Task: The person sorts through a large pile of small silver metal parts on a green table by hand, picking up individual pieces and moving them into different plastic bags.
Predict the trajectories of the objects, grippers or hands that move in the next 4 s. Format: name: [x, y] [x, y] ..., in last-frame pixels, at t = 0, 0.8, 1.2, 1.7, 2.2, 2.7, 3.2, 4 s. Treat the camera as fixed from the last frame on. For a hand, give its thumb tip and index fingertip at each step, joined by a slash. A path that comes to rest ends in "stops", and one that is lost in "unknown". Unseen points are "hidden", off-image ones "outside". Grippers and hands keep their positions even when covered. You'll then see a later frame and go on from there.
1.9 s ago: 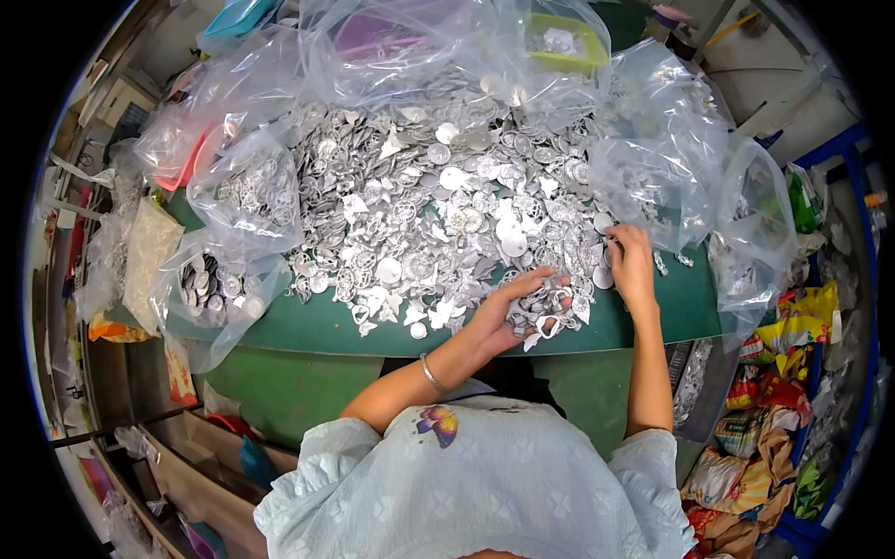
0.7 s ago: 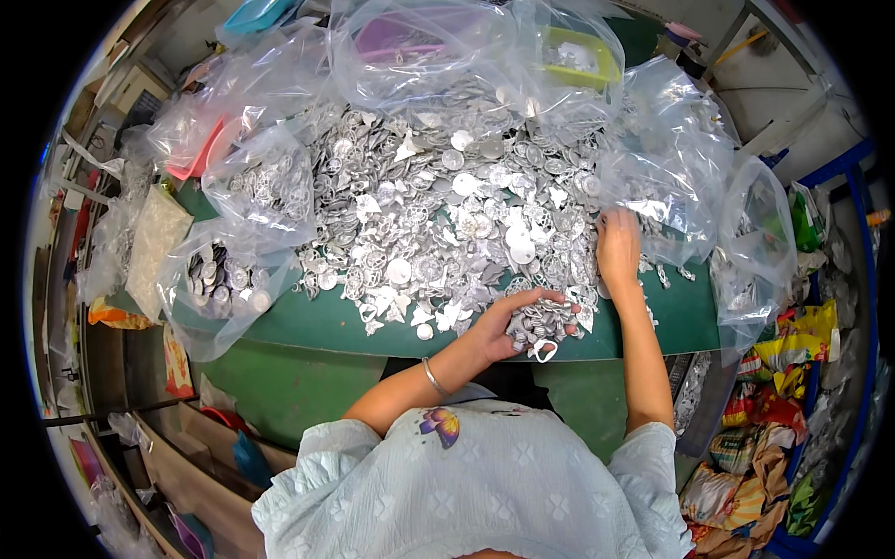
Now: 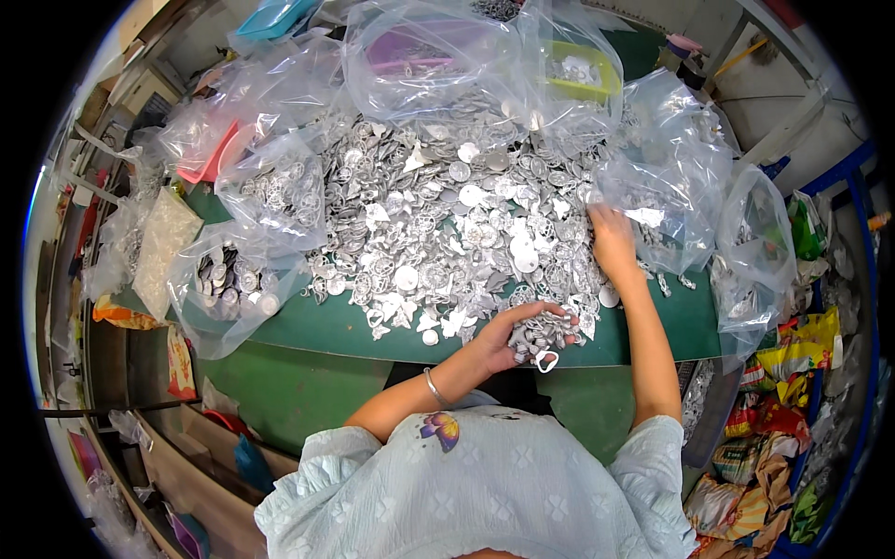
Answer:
handful of small silver metal parts: [541, 335] [533, 337] [529, 336] [531, 338] [543, 334] [534, 308] [536, 310] [521, 341]
heart-shaped silver ring: [547, 361] [541, 361] [538, 362] [540, 363] [562, 353] hidden hidden [735, 266]
left hand: [538, 302]/[561, 312] [531, 304]/[553, 313] [525, 304]/[547, 312] [525, 302]/[546, 311] [534, 291]/[562, 306] [526, 278]/[541, 276] [528, 279]/[545, 278] [515, 307]/[530, 317]
right hand: [600, 232]/[592, 208] [652, 267]/[647, 268] [648, 243]/[647, 230] [627, 296]/[635, 291] [567, 317]/[569, 310] [555, 335]/[553, 319] [573, 322]/[569, 312] [728, 248]/[733, 241]

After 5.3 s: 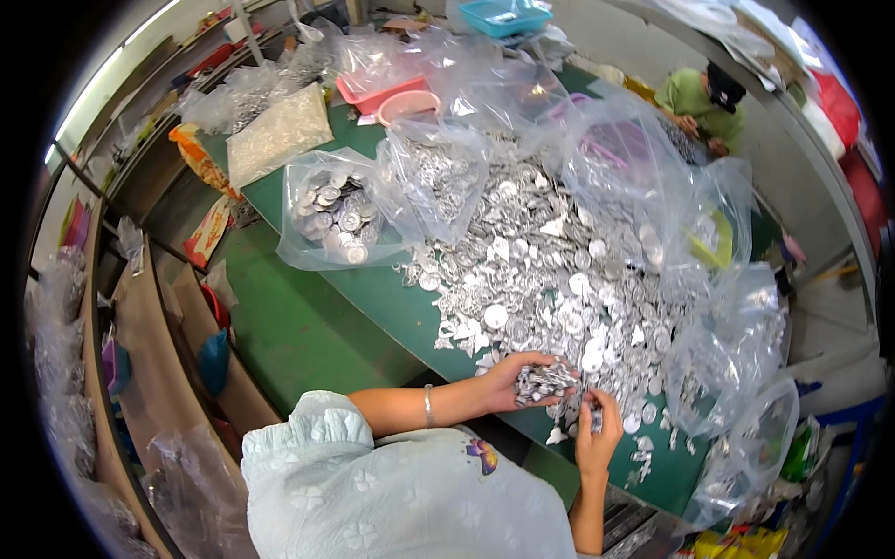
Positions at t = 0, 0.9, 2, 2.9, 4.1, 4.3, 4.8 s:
handful of small silver metal parts: [544, 382] [490, 133] [505, 141] hidden hidden hidden hidden
left hand: [552, 359]/[568, 364] [480, 113]/[492, 111] [500, 115]/[501, 116] [552, 452]/[572, 450] [552, 450]/[569, 444] [550, 446]/[567, 440] [556, 441]/[577, 435]
right hand: [586, 405]/[591, 395] [578, 401]/[577, 397] [578, 394]/[575, 391] [637, 471]/[652, 468] [764, 495]/[775, 493] [735, 458]/[743, 448] [683, 412]/[688, 406]

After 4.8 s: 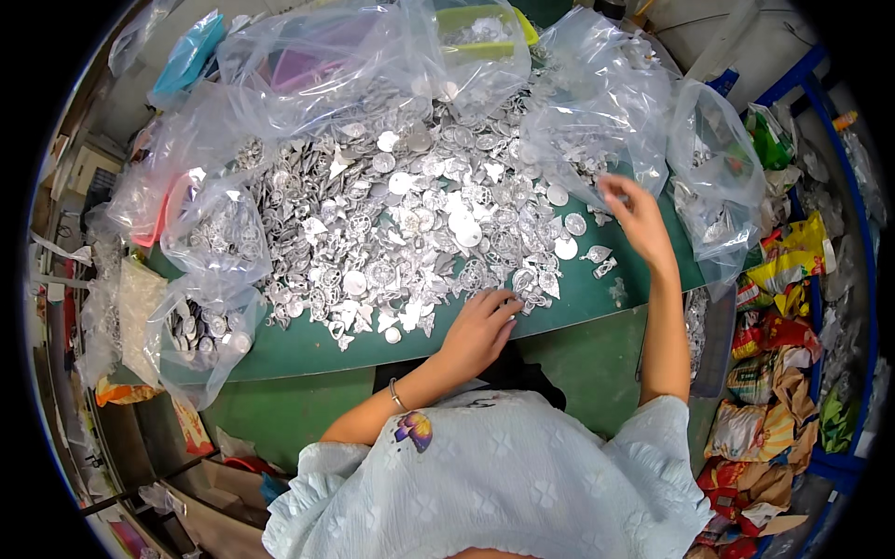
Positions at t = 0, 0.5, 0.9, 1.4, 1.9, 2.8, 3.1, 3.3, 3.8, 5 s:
handful of small silver metal parts: hidden hidden [497, 342] [507, 350] [503, 349] [498, 389] [500, 383] [502, 380] [499, 377] [482, 340]
left hand: [510, 327]/[522, 306] [486, 301]/[512, 279] [504, 315]/[527, 325] [499, 320]/[527, 333] [498, 324]/[525, 336] [524, 366]/[538, 378] [523, 358]/[536, 370] [521, 358]/[534, 371] [522, 356]/[535, 364] [496, 313]/[509, 323]
right hand: [607, 197]/[607, 187] [595, 276]/[609, 270] [539, 296]/[537, 274] [531, 322]/[538, 301] [524, 347]/[519, 315] [498, 247]/[517, 208] [481, 297]/[481, 263] [479, 310]/[467, 294] [472, 234]/[481, 201] [625, 174]/[626, 174]

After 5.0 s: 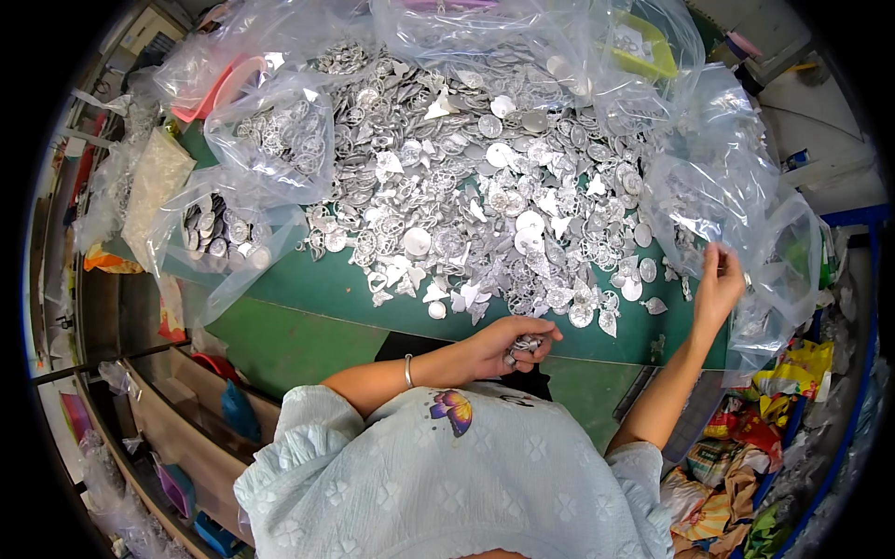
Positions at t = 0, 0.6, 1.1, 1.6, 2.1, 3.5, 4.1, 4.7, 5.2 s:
handful of small silver metal parts: [524, 347] [529, 340] [535, 285] [542, 297] [534, 269] [526, 292] [518, 298] [527, 310] [531, 301]
left hand: [549, 326]/[557, 340] [552, 316]/[553, 333] [540, 251]/[562, 251] [553, 262]/[567, 250] [532, 231]/[553, 233] [534, 267]/[551, 265] [531, 267]/[542, 279] [536, 285]/[561, 278] [534, 265]/[548, 274]
right hand: [710, 247]/[710, 247] [622, 173]/[623, 156] [585, 215]/[584, 214] [592, 174]/[597, 167] [615, 142]/[622, 135] [582, 165]/[590, 151] [613, 211]/[615, 194] [580, 206]/[584, 201] [593, 200]/[603, 181]

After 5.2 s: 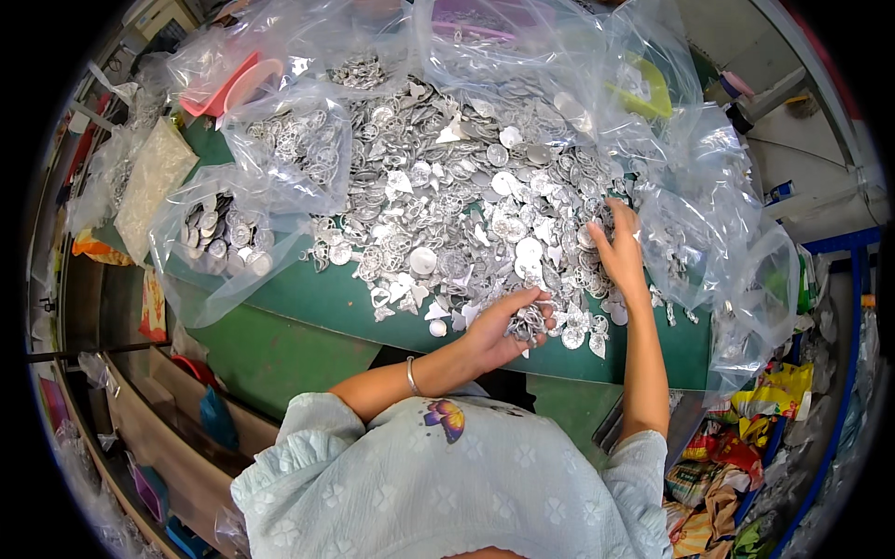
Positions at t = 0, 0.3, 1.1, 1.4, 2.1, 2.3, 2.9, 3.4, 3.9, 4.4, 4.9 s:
handful of small silver metal parts: [527, 323] [521, 323] [520, 332] [519, 333] [521, 334] [514, 334] [517, 335] [525, 335] [535, 347] [530, 349] [527, 346]
left hand: [531, 288]/[544, 297] [528, 289]/[539, 300] [532, 300]/[532, 315] [534, 301]/[530, 318] [535, 303]/[530, 319] [529, 302]/[525, 316] [530, 305]/[528, 318] [533, 302]/[549, 308] [542, 324]/[552, 327] stops
right hand: [586, 230]/[596, 212] [586, 260]/[595, 235] [633, 279]/[641, 267] [612, 298]/[625, 295] [692, 261]/[693, 257] [656, 262]/[662, 256] [615, 282]/[626, 264] [605, 255]/[607, 246] [576, 245]/[589, 221] [568, 275]/[569, 259] [559, 223]/[568, 216]

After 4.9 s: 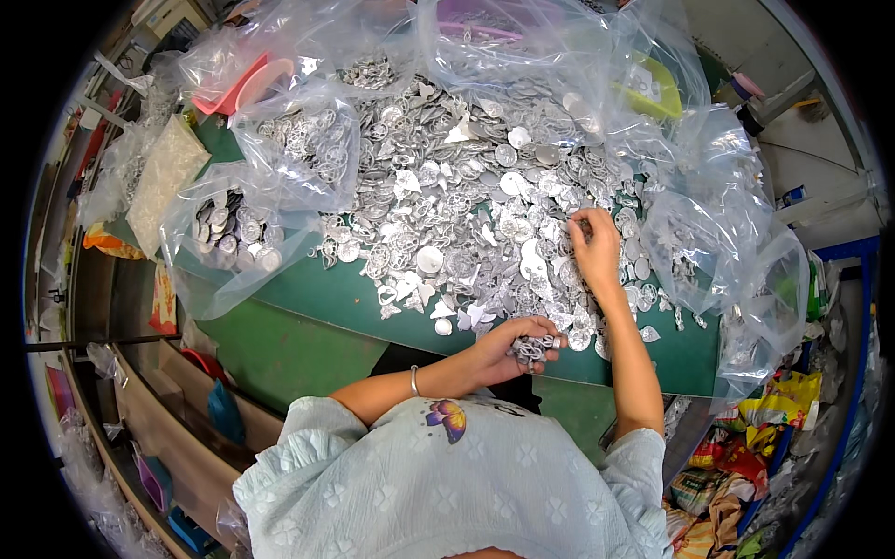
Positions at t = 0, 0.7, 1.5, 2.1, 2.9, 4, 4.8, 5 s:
handful of small silver metal parts: [533, 348] [538, 339] [477, 355] [465, 337] [455, 332] [457, 310] [437, 305] [440, 306]
left hand: [543, 329]/[553, 330] [545, 317]/[555, 324] [484, 322]/[494, 342] [455, 310]/[477, 298] [444, 304]/[462, 298] [441, 284]/[464, 278] [420, 281]/[440, 274] [421, 281]/[442, 273]
right hand: [569, 225]/[579, 218] [596, 177]/[594, 151] [532, 203]/[525, 188] [509, 247]/[505, 237] [489, 286]/[492, 279] [469, 222]/[483, 217] [457, 208]/[454, 196] [440, 209]/[428, 199]

